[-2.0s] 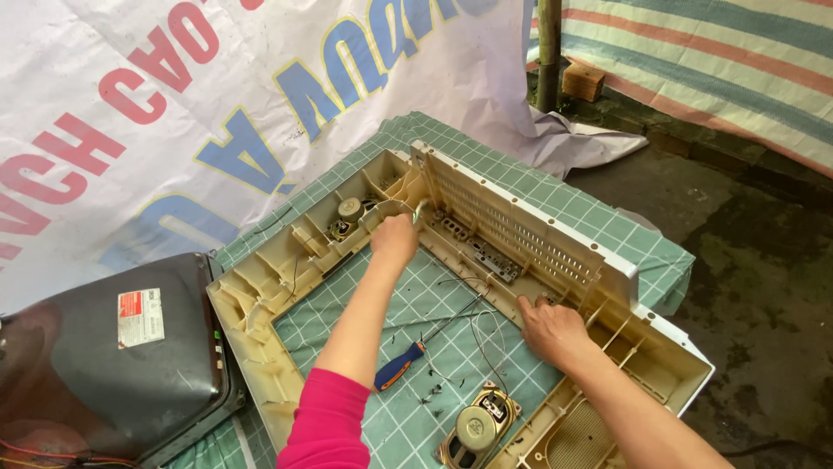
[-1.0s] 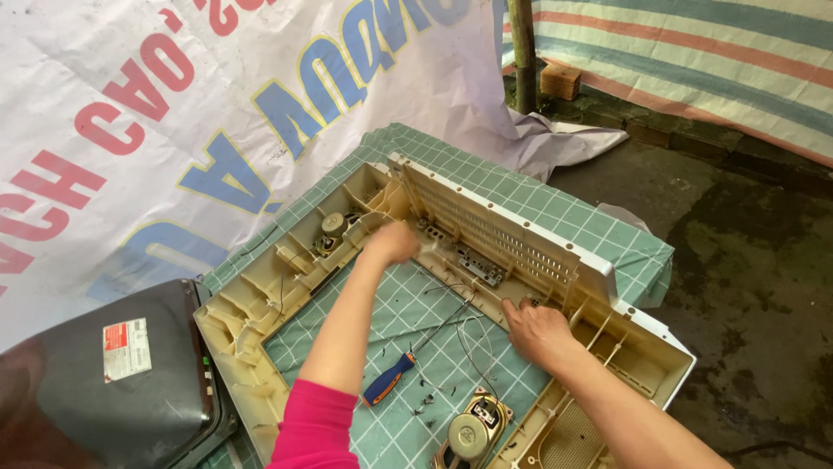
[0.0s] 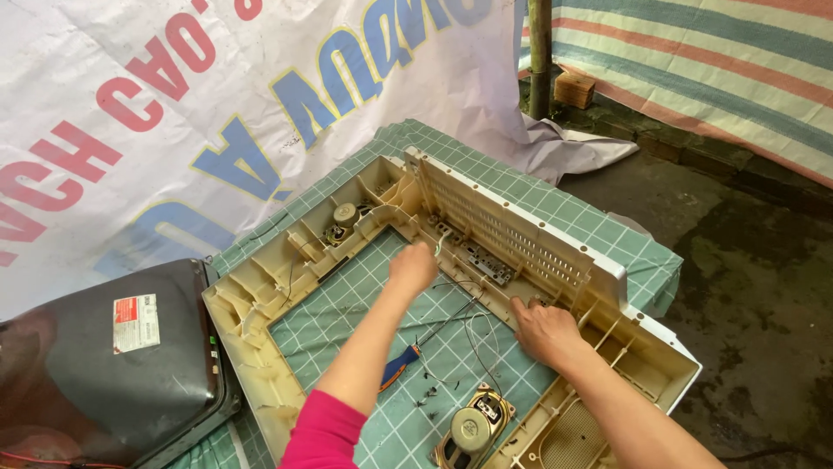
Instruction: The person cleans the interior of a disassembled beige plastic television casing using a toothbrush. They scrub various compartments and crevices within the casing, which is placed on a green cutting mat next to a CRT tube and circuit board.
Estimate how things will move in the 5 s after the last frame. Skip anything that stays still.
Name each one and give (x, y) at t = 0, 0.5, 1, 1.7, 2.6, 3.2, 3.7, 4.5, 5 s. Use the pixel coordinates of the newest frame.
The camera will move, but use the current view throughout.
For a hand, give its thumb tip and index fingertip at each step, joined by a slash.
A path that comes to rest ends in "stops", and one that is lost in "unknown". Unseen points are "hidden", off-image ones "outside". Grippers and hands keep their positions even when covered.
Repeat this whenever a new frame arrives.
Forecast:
white and green toothbrush: (439, 248) (450, 263) (368, 295) (255, 339) (268, 348) (281, 357) (406, 356) outside outside
left hand: (433, 264)/(426, 265) (445, 282)/(444, 284) (367, 327)/(369, 327) (241, 358)/(251, 359) (240, 353)/(250, 354) (253, 374)/(268, 376) (375, 393)/(363, 341) outside outside
right hand: (521, 339)/(520, 313) (521, 339)/(518, 312) (523, 332)/(523, 311) (530, 328)/(517, 303) (522, 331)/(515, 300) (520, 336)/(515, 300) (373, 406)/(366, 406) outside (424, 457)/outside

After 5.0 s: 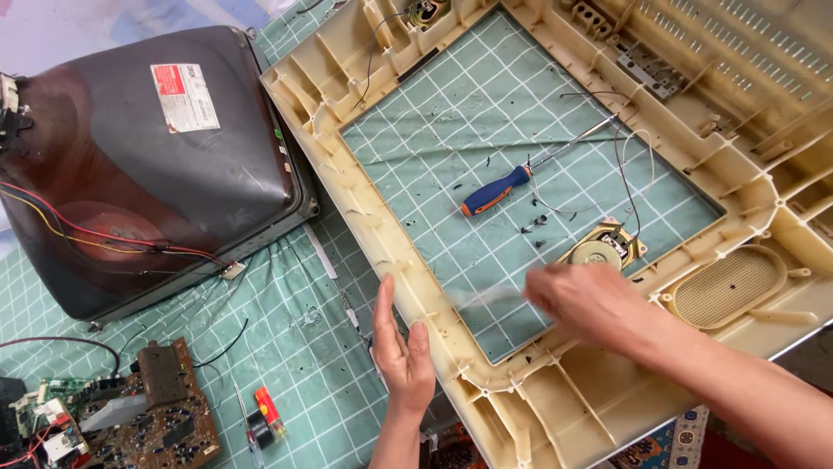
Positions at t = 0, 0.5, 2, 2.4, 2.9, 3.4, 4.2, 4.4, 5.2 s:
white and green toothbrush: (500, 293) (500, 311) (583, 313) (589, 298) (582, 299) (574, 334) (577, 323) (595, 292) (578, 277)
left hand: (415, 327)/(383, 288) (416, 314)/(391, 270) (445, 297)/(413, 260) (448, 297)/(417, 259) (451, 297)/(424, 259) (455, 294)/(434, 261) (455, 295)/(436, 264) (456, 294)/(437, 264) (458, 294)/(443, 265)
right hand: (543, 287)/(546, 304) (521, 303)/(552, 309) (601, 299)/(640, 309) (609, 296)/(644, 304) (603, 308)/(650, 301) (591, 323)/(639, 326) (595, 298)/(627, 295) (609, 288)/(666, 290) (599, 272)/(642, 260)

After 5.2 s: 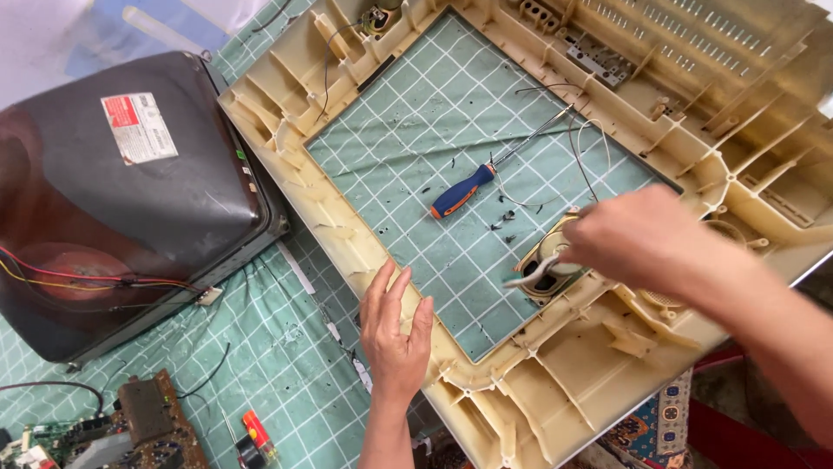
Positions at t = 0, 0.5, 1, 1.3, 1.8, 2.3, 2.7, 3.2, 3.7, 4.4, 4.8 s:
white and green toothbrush: (544, 270) (547, 296) (543, 318) (568, 296) (573, 288) (556, 309) (530, 299) (519, 324) (495, 346) (507, 344) (501, 301)
right hand: (564, 263)/(603, 247) (569, 286)/(610, 274) (560, 312)/(591, 297) (589, 286)/(628, 277) (589, 280)/(624, 270) (581, 307)/(598, 301) (586, 301)/(595, 304) (554, 317)/(570, 317) (519, 338)/(545, 337) (530, 339)/(564, 335) (529, 304)/(561, 307)

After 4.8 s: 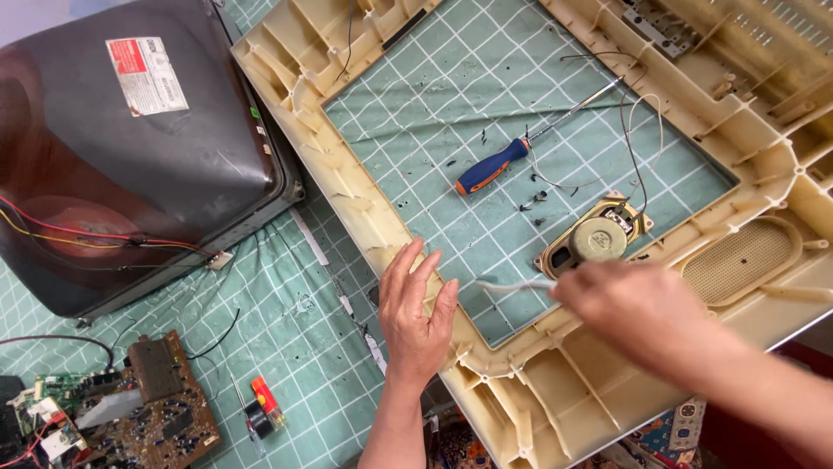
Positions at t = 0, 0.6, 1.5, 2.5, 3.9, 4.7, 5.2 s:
white and green toothbrush: (526, 285) (515, 323) (492, 195) (371, 131) (340, 110) (331, 79) (340, 89)
left hand: (451, 283)/(438, 254) (454, 281)/(441, 253) (446, 283)/(422, 247) (453, 286)/(439, 257) (454, 283)/(445, 257) (458, 283)/(448, 256) (464, 281)/(453, 257)
right hand: (556, 291)/(591, 297) (544, 317)/(578, 321) (524, 203)/(534, 197) (421, 159)/(390, 136) (374, 122)/(352, 114) (362, 75)/(377, 98) (372, 74)/(359, 89)

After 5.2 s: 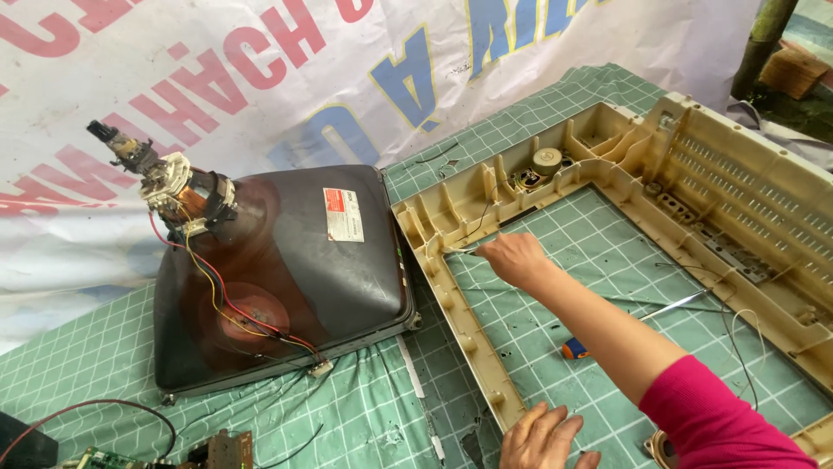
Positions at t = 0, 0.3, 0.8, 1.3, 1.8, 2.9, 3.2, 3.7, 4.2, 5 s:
white and green toothbrush: (471, 250) (500, 237) (501, 240) (505, 229) (513, 231) (494, 249) (500, 243) (503, 246) (524, 232) (504, 246)
right hand: (502, 246)/(485, 253) (520, 255)/(531, 263) (532, 248)/(525, 261) (525, 241)/(512, 253) (532, 236)/(520, 238) (505, 257)/(498, 254) (511, 252)/(505, 249) (512, 255)/(507, 250) (536, 242)/(528, 238) (515, 259)/(506, 249)

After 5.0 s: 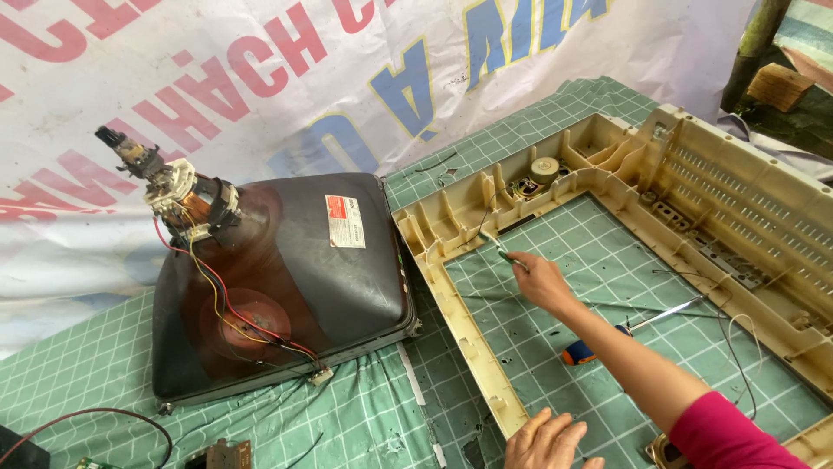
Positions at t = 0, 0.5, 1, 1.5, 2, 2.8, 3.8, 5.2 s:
white and green toothbrush: (504, 253) (501, 254) (570, 219) (538, 245) (525, 258) (544, 234) (505, 274) (510, 283)
left hand: (599, 449)/(581, 423) (599, 447)/(583, 422) (600, 443)/(583, 420) (577, 439)/(583, 424) stops
right hand: (514, 266)/(505, 256) (520, 272)/(501, 259) (584, 235)/(573, 224) (553, 256)/(544, 246) (547, 269)/(534, 260) (564, 258)/(550, 245) (525, 294)/(507, 279) (521, 225)/(522, 232)

